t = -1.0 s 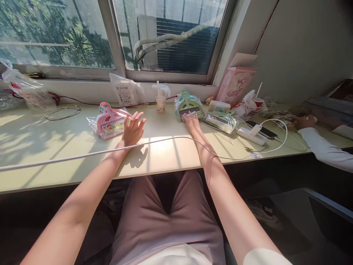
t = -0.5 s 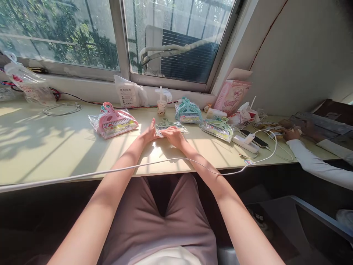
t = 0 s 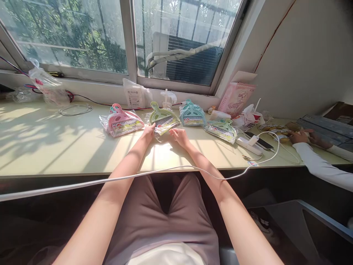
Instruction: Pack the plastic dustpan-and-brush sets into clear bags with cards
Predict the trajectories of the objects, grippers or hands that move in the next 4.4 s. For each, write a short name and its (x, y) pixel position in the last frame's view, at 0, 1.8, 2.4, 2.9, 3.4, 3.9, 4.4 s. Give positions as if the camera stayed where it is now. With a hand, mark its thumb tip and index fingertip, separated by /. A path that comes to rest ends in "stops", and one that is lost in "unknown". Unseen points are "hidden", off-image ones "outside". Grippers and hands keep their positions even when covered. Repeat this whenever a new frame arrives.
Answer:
lime green dustpan: (164, 120) hidden (181, 124) (175, 124) (160, 121) (165, 124) (165, 125)
lime green hand brush: (164, 119) hidden (181, 123) (174, 124) (160, 120) (167, 123) (169, 124)
clear plastic bag: (164, 121) (161, 125) (124, 114) (122, 125) stops
colorful printed card: (167, 127) hidden (186, 128) (182, 129) (186, 130) (193, 140) (193, 140)
left hand: (159, 122)/(156, 121) (157, 117)/(151, 115) (130, 113)/(115, 104) (168, 122)/(161, 116) (153, 116)/(149, 115) (163, 119)/(161, 117) (166, 119)/(165, 118)

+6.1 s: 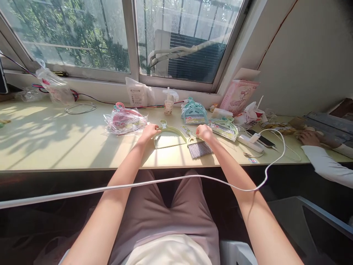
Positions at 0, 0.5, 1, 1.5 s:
lime green dustpan: (168, 136) (164, 129) (168, 130) (171, 133)
lime green hand brush: (197, 146) (196, 147) (168, 130) (171, 132)
left hand: (162, 132)/(159, 132) (156, 121)/(156, 121) (167, 123)/(166, 123) (171, 126)/(170, 123)
right hand: (198, 138)/(196, 138) (191, 137)/(190, 136) (174, 123)/(172, 123) (165, 117)/(169, 117)

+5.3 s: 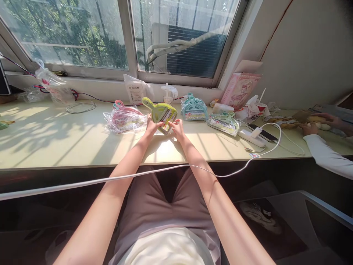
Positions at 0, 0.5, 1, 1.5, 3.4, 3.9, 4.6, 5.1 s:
lime green dustpan: (164, 116) (166, 115) (170, 115) (170, 120) (168, 114) (173, 111) stops
lime green hand brush: (163, 115) (165, 114) (169, 114) (170, 119) (168, 113) (173, 110) stops
clear plastic bag: (126, 121) (126, 121) (133, 116) (138, 115) (154, 108) (172, 111) stops
colorful printed card: (169, 123) (171, 120) (175, 119) (176, 122) (173, 117) stops
right hand: (166, 120)/(173, 119) (169, 119)/(170, 118) (173, 120)/(178, 119) (175, 125)/(178, 122) (172, 119)/(177, 118) (172, 117)/(177, 115) (174, 117)/(176, 117) (174, 120)/(174, 119)

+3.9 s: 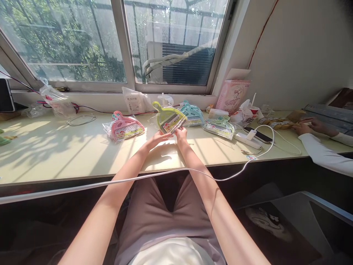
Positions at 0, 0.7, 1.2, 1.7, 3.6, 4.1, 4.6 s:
lime green dustpan: (170, 119) (168, 120) (168, 120) (167, 120) (163, 127) (166, 125) (171, 126)
lime green hand brush: (169, 118) (168, 119) (168, 119) (167, 119) (163, 127) (166, 124) (171, 125)
clear plastic bag: (169, 119) (167, 122) (167, 121) (167, 121) (162, 128) (165, 125) (171, 127)
colorful printed card: (174, 124) (172, 125) (172, 125) (171, 126) (165, 133) (166, 132) (171, 132)
left hand: (173, 133)/(173, 129) (169, 133)/(170, 131) (170, 133)/(169, 131) (169, 132)/(167, 131) (160, 132)/(156, 125) unknown
right hand: (170, 125)/(174, 122) (171, 124)/(173, 124) (171, 127)/(171, 126) (170, 127)/(174, 126) (172, 127)/(172, 128) (171, 127)/(176, 127) (176, 128)/(182, 128)

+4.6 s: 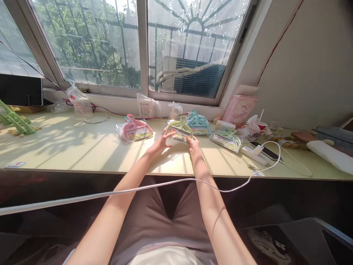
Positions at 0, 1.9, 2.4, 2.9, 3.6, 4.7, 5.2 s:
lime green dustpan: (179, 131) (143, 131) (137, 129) (135, 129) (134, 129) (136, 135) (136, 135)
lime green hand brush: (179, 130) (143, 130) (137, 129) (135, 129) (134, 129) (136, 135) (136, 135)
clear plastic bag: (179, 132) (143, 132) (137, 130) (135, 130) (134, 130) (136, 136) (136, 136)
colorful printed card: (178, 137) (144, 138) (138, 135) (136, 136) (136, 135) (138, 141) (138, 141)
teal dustpan and brush set: (197, 123) (197, 123) (197, 123) (197, 123) (197, 123) (193, 139) (182, 125)
clear plastic bag: (197, 124) (197, 124) (197, 124) (197, 124) (197, 124) (194, 141) (182, 126)
colorful printed card: (199, 131) (199, 131) (199, 131) (199, 131) (199, 131) (197, 145) (186, 130)
left hand: (173, 145)/(175, 133) (130, 134)/(128, 135) unknown
right hand: (183, 133)/(188, 134) (152, 135)/(155, 129) (147, 134)/(149, 128) (146, 133)/(147, 127) (176, 132)/(180, 123) (183, 148)/(176, 141) (185, 142)/(184, 137)

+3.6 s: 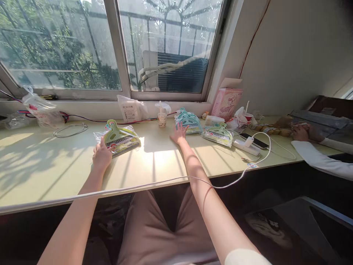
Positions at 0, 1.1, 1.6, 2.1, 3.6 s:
lime green dustpan: (120, 139) (123, 147) stops
lime green hand brush: (120, 138) (123, 146) stops
clear plastic bag: (120, 140) (124, 148) stops
colorful printed card: (124, 146) (127, 153) stops
teal dustpan and brush set: (188, 121) (187, 141) (174, 127) (173, 129) hidden
clear plastic bag: (188, 123) (188, 143) (174, 129) (173, 129) (116, 138)
colorful printed card: (191, 130) (192, 147) (177, 133) (177, 135) (187, 138)
left hand: (111, 146)/(103, 137) (175, 140)/(176, 141) (170, 132)/(156, 124) (167, 136)/(165, 131) unknown
right hand: (168, 135)/(171, 125) (178, 153)/(170, 145) (179, 146)/(177, 140) (180, 135)/(179, 135) (182, 137)/(182, 131)

